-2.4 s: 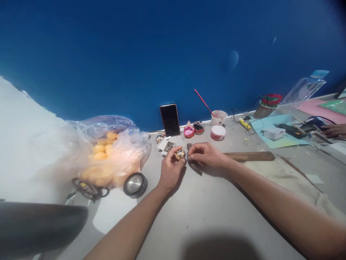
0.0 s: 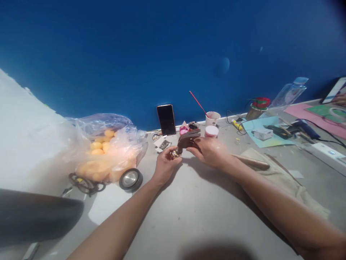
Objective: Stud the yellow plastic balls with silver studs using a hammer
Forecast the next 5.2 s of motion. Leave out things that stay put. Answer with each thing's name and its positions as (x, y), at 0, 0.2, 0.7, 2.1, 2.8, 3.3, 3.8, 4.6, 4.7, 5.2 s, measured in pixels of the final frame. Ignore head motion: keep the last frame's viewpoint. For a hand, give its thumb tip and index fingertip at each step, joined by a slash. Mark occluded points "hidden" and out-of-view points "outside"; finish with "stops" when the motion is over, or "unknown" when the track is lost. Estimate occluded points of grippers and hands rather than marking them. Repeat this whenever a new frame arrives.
left hand: (183, 157)/(178, 147) (183, 157)/(179, 147) (182, 157)/(178, 146) (184, 159)/(181, 162) (181, 157)/(179, 153) (181, 157)/(178, 157) (182, 157)/(180, 152) (184, 159)/(180, 159) (185, 159)/(180, 159) (185, 159)/(179, 156)

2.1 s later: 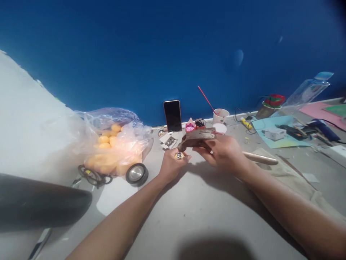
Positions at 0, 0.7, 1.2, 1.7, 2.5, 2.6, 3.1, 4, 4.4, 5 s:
left hand: (190, 157)/(187, 159) (187, 154)/(185, 151) (187, 154)/(184, 154) (189, 155)/(186, 149) (190, 157)/(186, 157) (191, 157)/(186, 156) (191, 157)/(184, 154) (191, 157)/(186, 151) (180, 150)/(185, 151) (192, 158)/(189, 151)
right hand: (195, 149)/(200, 148) (199, 140)/(204, 140) (197, 145)/(201, 145) (195, 146)/(200, 145) (197, 146)/(201, 146) (198, 144)/(202, 144) (197, 147)/(202, 147) (199, 142)/(203, 143) (201, 138)/(205, 138) (200, 141)/(203, 141)

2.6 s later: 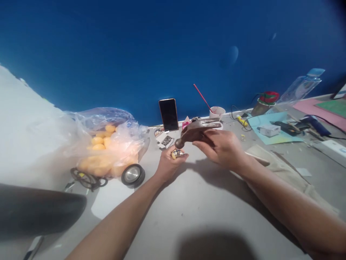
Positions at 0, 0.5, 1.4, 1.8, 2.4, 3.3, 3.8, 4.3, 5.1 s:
claw hammer with wooden handle: (223, 144) (225, 150) (222, 145) (225, 144) (225, 144) (229, 145) (236, 147) (235, 154) (233, 148)
left hand: (188, 156)/(182, 156) (188, 156)/(181, 153) (188, 156)/(183, 151) (176, 150)/(182, 151) (189, 157)/(186, 151) (188, 155)/(183, 144) (174, 143)/(180, 142) (172, 139)/(178, 151) (168, 138)/(174, 150)
right hand: (194, 143)/(199, 143) (193, 146)/(198, 146) (195, 141)/(199, 142) (197, 137)/(201, 136) (196, 140)/(199, 140) (196, 139)/(199, 137) (201, 146)/(203, 143) (201, 153)/(202, 147) (185, 150)/(187, 153)

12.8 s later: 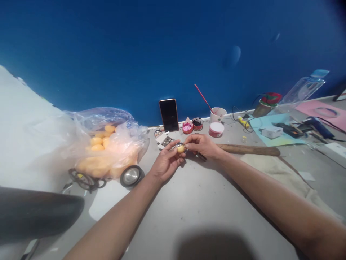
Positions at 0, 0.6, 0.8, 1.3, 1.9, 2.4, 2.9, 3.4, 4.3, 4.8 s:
right hand: (182, 146)/(186, 147) (183, 145)/(186, 145) (183, 146)/(185, 146) (183, 147)/(185, 148) (183, 148)/(184, 149) (184, 148)/(184, 150) (183, 148)/(184, 149) (183, 148)/(186, 148) (181, 155)/(180, 147) (183, 155)/(181, 150)

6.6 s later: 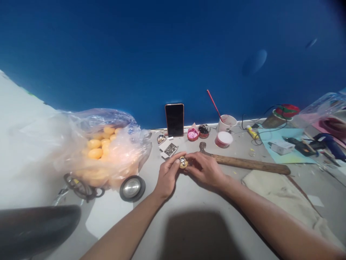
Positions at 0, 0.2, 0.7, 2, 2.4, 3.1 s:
right hand: (186, 167)/(184, 160) (187, 165)/(185, 160) (189, 163)/(187, 163) (186, 167)/(185, 158) (191, 164)/(184, 160) (194, 166)/(187, 162)

